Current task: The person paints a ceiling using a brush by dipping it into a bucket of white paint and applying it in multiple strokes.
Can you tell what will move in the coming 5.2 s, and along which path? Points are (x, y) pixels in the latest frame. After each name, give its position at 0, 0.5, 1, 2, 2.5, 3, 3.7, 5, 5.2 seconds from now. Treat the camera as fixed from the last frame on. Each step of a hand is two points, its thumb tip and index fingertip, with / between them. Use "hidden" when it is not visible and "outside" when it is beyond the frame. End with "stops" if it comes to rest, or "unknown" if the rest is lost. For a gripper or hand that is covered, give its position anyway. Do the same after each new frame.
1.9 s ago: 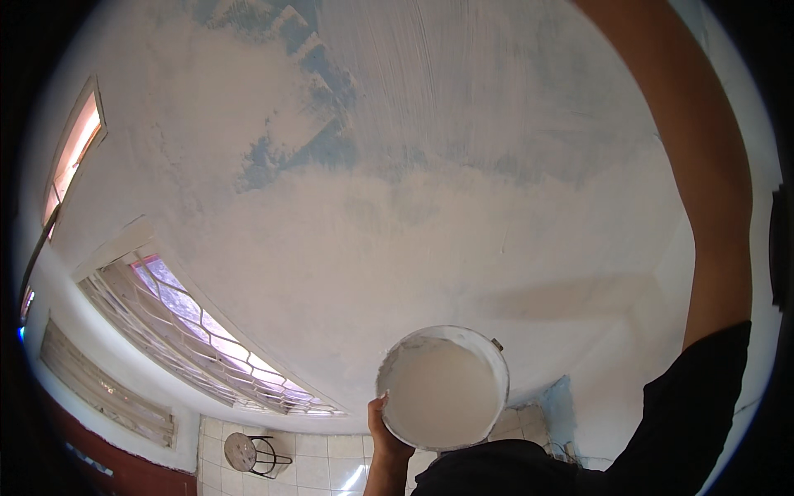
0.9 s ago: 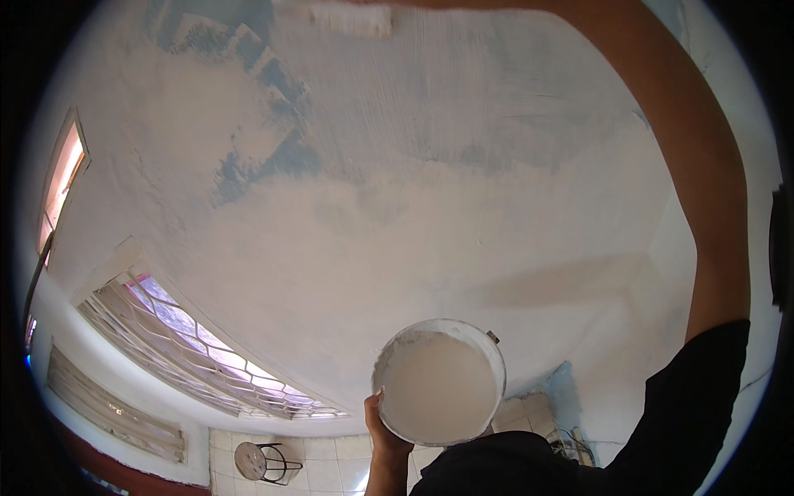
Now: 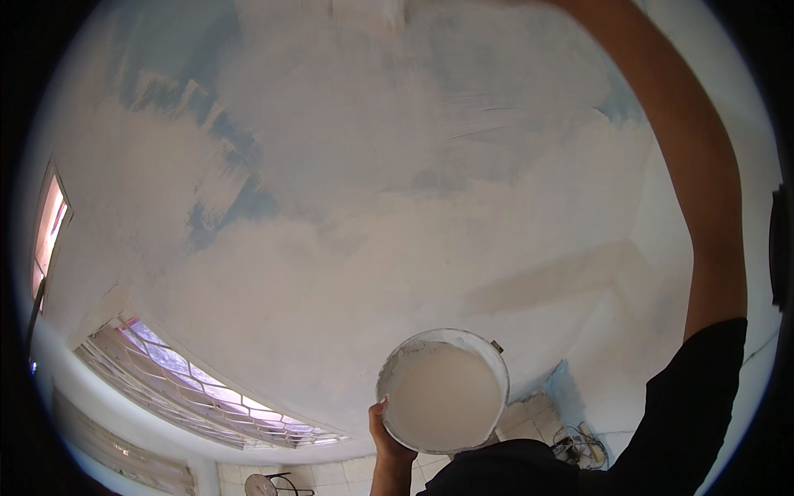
round metal paint pot: (443, 391) (449, 387) (451, 383) (452, 379) stops
wide paintbrush with red-tipped handle: (368, 10) (448, 144) outside (489, 8) (540, 141) outside (534, 123) (478, 320) (469, 326)
left hand: (380, 404)/(408, 384) (388, 397)/(416, 379) (388, 392)/(416, 374) (392, 387)/(420, 371) (389, 388)/(416, 371) (389, 384)/(417, 367) (389, 376)/(419, 360) (388, 381)/(419, 366) (391, 388)/(419, 372)
right hand: outside (486, 190)/(485, 188) outside (546, 1)/outside (576, 172)/(559, 161) outside (572, 134)/(562, 126) (486, 313)/(489, 311) (465, 333)/(469, 330)

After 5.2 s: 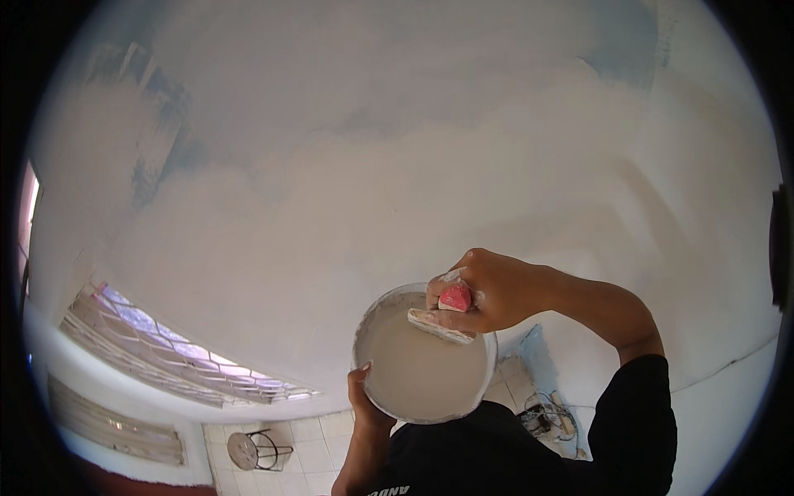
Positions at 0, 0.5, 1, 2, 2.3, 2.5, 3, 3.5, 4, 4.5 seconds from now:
round metal paint pot: (424, 355) (416, 356) (421, 352) (416, 354) (406, 350) stops
wide paintbrush with red-tipped handle: (447, 312) (458, 286) (448, 312) (455, 310) (453, 328) (457, 317) (420, 340) (430, 362) (446, 352) (421, 349)
left hand: (359, 366)/(390, 347) (357, 374)/(382, 354) (373, 377)/(385, 359) (364, 375)/(384, 360) (393, 380)/(372, 372) (392, 380)/(369, 372) (381, 382)/(379, 362) (360, 383)/(374, 358) (382, 376)/(374, 360) (365, 382)/(378, 357)
right hand: (441, 322)/(446, 315) (463, 278)/(470, 279) (449, 307)/(458, 310) (460, 289)/(472, 295) (449, 320)/(460, 323) (461, 305)/(467, 310) (431, 358)/(427, 347) (460, 384)/(450, 383) (477, 368)/(462, 361) (441, 366)/(427, 363)

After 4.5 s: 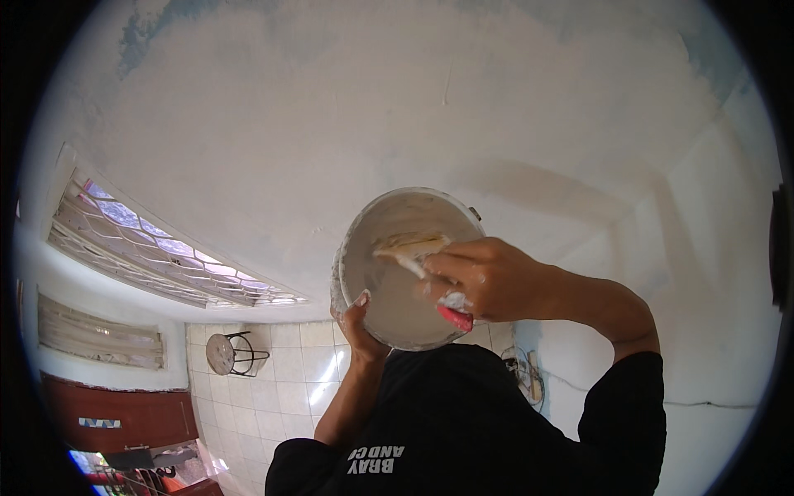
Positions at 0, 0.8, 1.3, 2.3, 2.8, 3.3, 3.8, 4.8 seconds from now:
round metal paint pot: (409, 268) (411, 270) (404, 269) (404, 270) (376, 267) (368, 260) (374, 257) (188, 180)
wide paintbrush with red-tipped handle: (424, 270) (447, 246) (456, 255) (440, 203) (445, 159) (438, 163) (441, 180) hidden
left hand: (351, 300)/(371, 272) (341, 295)/(372, 267) (364, 299)/(352, 274) (337, 281)/(359, 262) (305, 286)/(331, 260) (296, 279)/(326, 255) (302, 269)/(333, 250) (176, 247)/(113, 189)
right hand: (444, 296)/(428, 290) (471, 269)/(463, 258) (474, 253)/(474, 247) (446, 173)/(453, 180) (446, 117)/(454, 126) (437, 123)/(455, 136) (453, 149)/(462, 162) unknown

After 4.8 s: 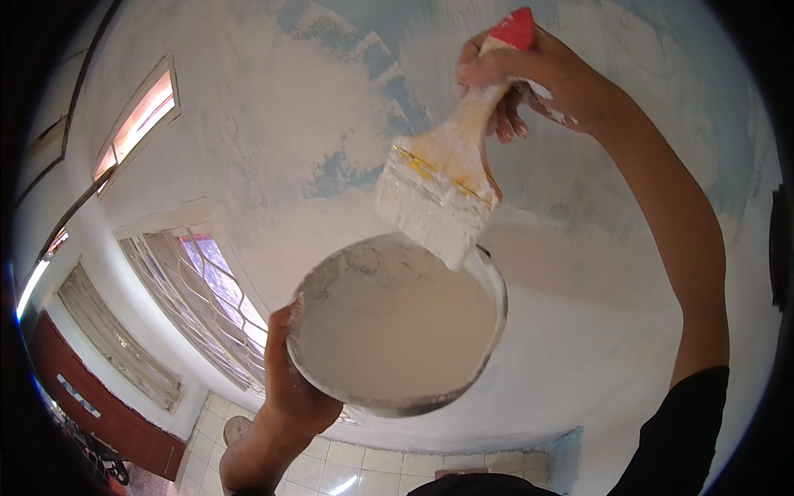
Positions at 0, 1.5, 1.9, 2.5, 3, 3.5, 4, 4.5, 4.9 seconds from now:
round metal paint pot: (397, 324) (356, 341) (363, 345) (360, 354) (384, 371) (408, 371) (411, 377) stops
wide paintbrush with red-tipped handle: (462, 139) outside (399, 31) (408, 137) (404, 174) (361, 60) (421, 240) (383, 11) (415, 128)
left hand: (364, 361)/(325, 302) (260, 341)/(307, 320) (269, 343)/(316, 324) (265, 357)/(312, 335) (302, 386)/(338, 353) (321, 371)/(368, 347) (330, 379)/(375, 356) (328, 381)/(374, 354) unknown
right hand: (470, 75)/(468, 77) outside outside (426, 225)/(428, 193) (400, 192)/(431, 174) (403, 120)/(394, 103) (437, 321)/(435, 277) outside (421, 224)/(420, 198)

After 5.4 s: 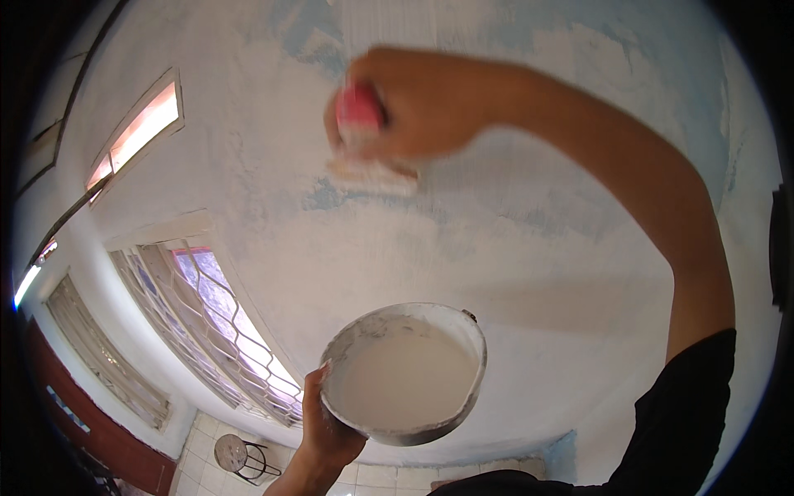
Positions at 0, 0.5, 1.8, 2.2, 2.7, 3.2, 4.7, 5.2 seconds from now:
round metal paint pot: (403, 373) hidden (394, 374) (387, 372) (400, 370) (415, 368) (480, 365) (489, 365)
wide paintbrush with red-tipped handle: (368, 151) (303, 27) (337, 33) (401, 218) (422, 21) (466, 80) (583, 134) (602, 195)
right hand: (349, 151)/(357, 138) (312, 41)/(316, 17) (349, 38)/(342, 31) (429, 262)/(432, 251) outside (487, 125)/(489, 119) (603, 140)/(599, 135) outside

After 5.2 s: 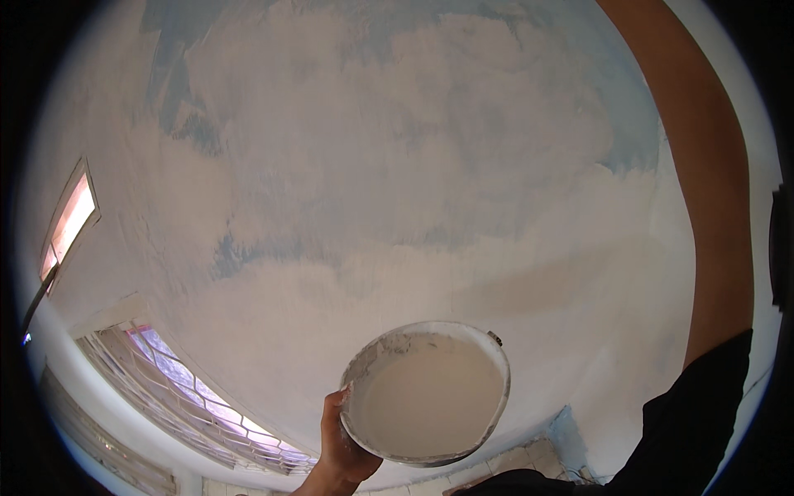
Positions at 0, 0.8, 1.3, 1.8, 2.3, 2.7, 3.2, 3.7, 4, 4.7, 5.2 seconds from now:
round metal paint pot: (426, 393) (455, 388) (467, 400) (439, 389) (461, 385) (470, 390) (481, 393) (482, 392) (485, 394) (500, 396) (499, 396)
wide paintbrush with red-tipped handle: (485, 207) (528, 292) (502, 357) (464, 343) (508, 313) (530, 339) (545, 359) (564, 313) (583, 121) (613, 65) (637, 99)
left hand: (343, 391)/(386, 376) (385, 383)/(425, 372) (406, 407)/(435, 394) (379, 396)/(408, 388) (401, 393)/(430, 385) (409, 390)/(439, 378) (426, 388)/(454, 379) (429, 382)/(460, 374) (430, 381)/(461, 375) (439, 388)/(472, 381) (438, 387)/(471, 380)
right hand: outside (532, 296)/(524, 287) (498, 367)/(523, 361) (457, 339)/(466, 340) (522, 284)/(523, 295) (536, 318)/(539, 329) (552, 341)/(553, 352) (591, 287)/(587, 292) (614, 106)/(608, 111) (648, 39)/(662, 44) (661, 92)/(662, 99)

